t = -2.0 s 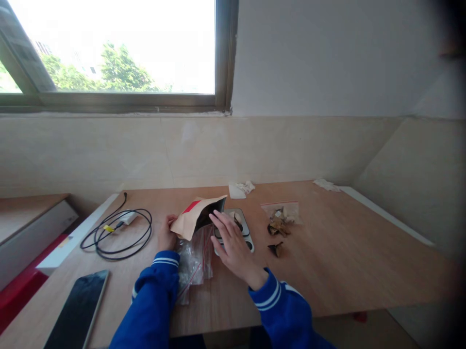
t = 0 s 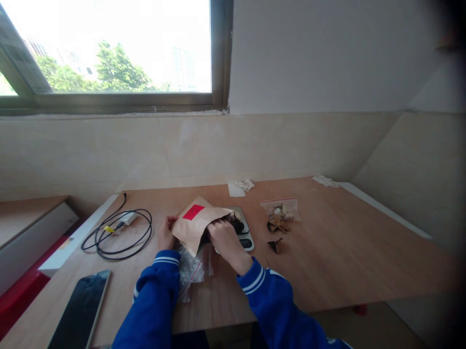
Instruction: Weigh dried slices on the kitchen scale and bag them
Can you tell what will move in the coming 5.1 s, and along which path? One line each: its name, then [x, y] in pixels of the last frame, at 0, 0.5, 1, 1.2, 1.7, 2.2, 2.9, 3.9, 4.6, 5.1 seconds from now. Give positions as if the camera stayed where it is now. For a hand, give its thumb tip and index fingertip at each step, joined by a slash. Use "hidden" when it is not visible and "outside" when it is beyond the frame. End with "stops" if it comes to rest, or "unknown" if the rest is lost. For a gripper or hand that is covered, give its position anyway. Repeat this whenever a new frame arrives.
brown paper pouch with red label: [198, 223] [197, 218] [181, 196] stops
dark curved dried slice: hidden [229, 215] [247, 218] [243, 221] [238, 233] [238, 233] [238, 235] [264, 235] [267, 232] [267, 232]
left hand: [180, 226]/[177, 220] [180, 224]/[176, 220] [179, 220]/[172, 218] stops
right hand: [211, 231]/[204, 231] [232, 218]/[228, 215] [254, 218]/[254, 218] [248, 222]/[248, 220] [255, 227]/[253, 224] [247, 232]/[246, 224] [241, 237]/[245, 236] [270, 236]/[262, 230] [266, 224]/[257, 218] [242, 217]/[238, 213]

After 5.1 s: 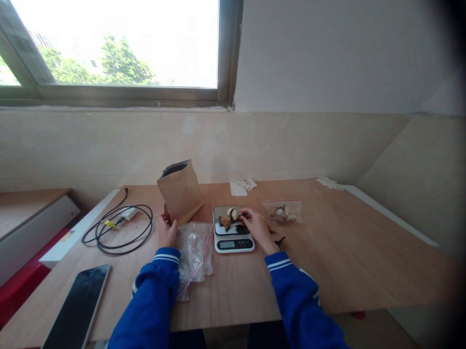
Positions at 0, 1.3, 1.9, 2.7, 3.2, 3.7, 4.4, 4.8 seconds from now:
small black dried slice: [242, 229] [242, 229] [242, 229] [242, 229] [237, 228] [261, 223] [280, 228] [290, 231]
left hand: [178, 217]/[170, 215] [163, 221]/[162, 217] [189, 247]/[191, 241] [191, 252]/[192, 248] stops
right hand: [243, 217]/[239, 213] [264, 236]/[261, 225] [263, 231]/[258, 222] [247, 230]/[241, 220] [242, 229]/[241, 228] [268, 225]/[267, 226] [275, 236]/[273, 227] [281, 245]/[279, 236]

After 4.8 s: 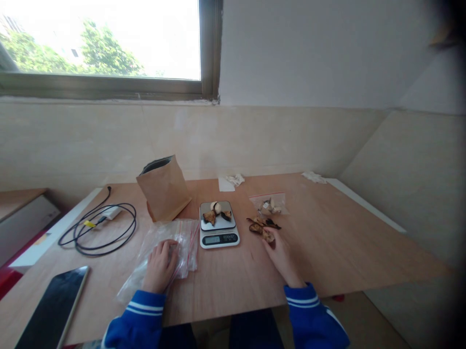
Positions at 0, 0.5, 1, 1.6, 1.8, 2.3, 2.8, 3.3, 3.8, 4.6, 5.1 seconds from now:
dark curved dried slice: [256, 230] [256, 230] [256, 230] [256, 230] [249, 231] [241, 231] [231, 227] [252, 232] [253, 238] stops
dark-edged brown dried slice: [269, 236] [224, 220] [222, 221] [222, 221] [222, 221] [222, 221] [222, 222] hidden hidden [227, 222] [226, 222]
right hand: [264, 239]/[263, 230] [225, 223]/[219, 218] [256, 231]/[252, 223] [255, 237]/[250, 231] [254, 236]/[250, 232] [242, 225]/[238, 230] [227, 224]/[225, 225] [253, 224]/[251, 222] [228, 227]/[220, 223] [236, 232]/[226, 222] [254, 236]/[251, 226]

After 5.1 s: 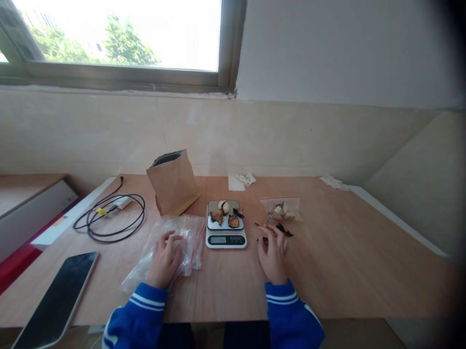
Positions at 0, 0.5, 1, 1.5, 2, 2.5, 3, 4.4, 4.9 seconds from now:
pale round curled dried slice: [224, 207] [224, 207] [226, 204] [227, 203] [214, 185] [205, 193] [261, 242] hidden hidden
tan dried slice: [270, 227] [270, 227] [268, 225] [267, 223] [232, 206] [226, 209] stops
left hand: [180, 245]/[182, 239] [195, 220]/[197, 214] [227, 204]/[225, 200] [231, 202]/[226, 196] [220, 188]/[214, 182] [211, 198]/[203, 188] [265, 259]/[257, 233] [259, 267]/[263, 249] [257, 266]/[263, 253]
right hand: [263, 239]/[260, 228] [262, 243]/[259, 233] [267, 229]/[264, 223] [269, 226]/[264, 221] [236, 209]/[232, 202] [248, 217]/[242, 213] [258, 241]/[256, 233] [243, 209]/[241, 205] [254, 220]/[251, 210]

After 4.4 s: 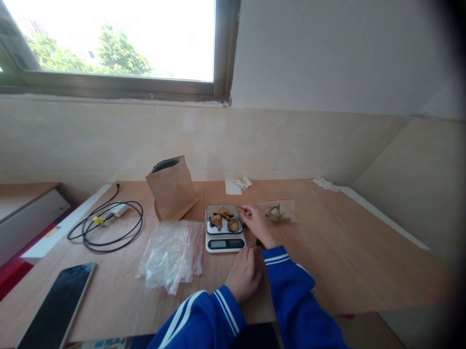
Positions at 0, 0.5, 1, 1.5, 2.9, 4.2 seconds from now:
left hand: [259, 270]/[262, 252] [258, 270]/[263, 256] [259, 271]/[264, 261] [263, 273]/[263, 253] [253, 277]/[263, 276] [211, 234]/[210, 226]
right hand: [241, 213]/[239, 209] [253, 224]/[249, 214] [254, 222]/[250, 221] [225, 230]/[219, 230] [266, 245]/[259, 233] [235, 232]/[229, 228]

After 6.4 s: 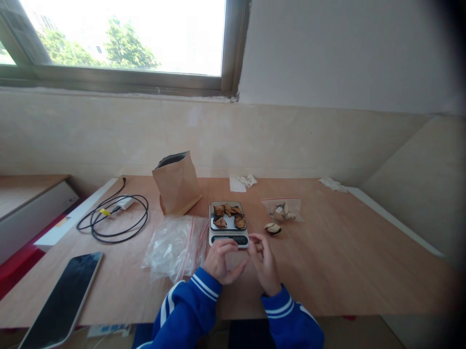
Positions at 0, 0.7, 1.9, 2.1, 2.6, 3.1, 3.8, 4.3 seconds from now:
pale round curled dried slice: [273, 229] [273, 229] [273, 229] [273, 229] [273, 229] [273, 229] [284, 220] [233, 207]
orange-brown triangular dried slice: [219, 210] [218, 212] [224, 216] [244, 220] hidden hidden hidden hidden
left hand: [240, 259]/[235, 249] [221, 228]/[215, 211] [228, 218]/[226, 210] [248, 223]/[247, 213] [269, 229]/[270, 216] [247, 253]/[252, 249] [247, 252]/[252, 251] [258, 293]/[269, 283]
right hand: [251, 243]/[249, 238] [248, 214]/[241, 211] [259, 215]/[256, 211] [266, 216]/[263, 212] [273, 217]/[270, 214] [229, 215]/[222, 214] [277, 219]/[280, 208] [242, 209]/[239, 201]

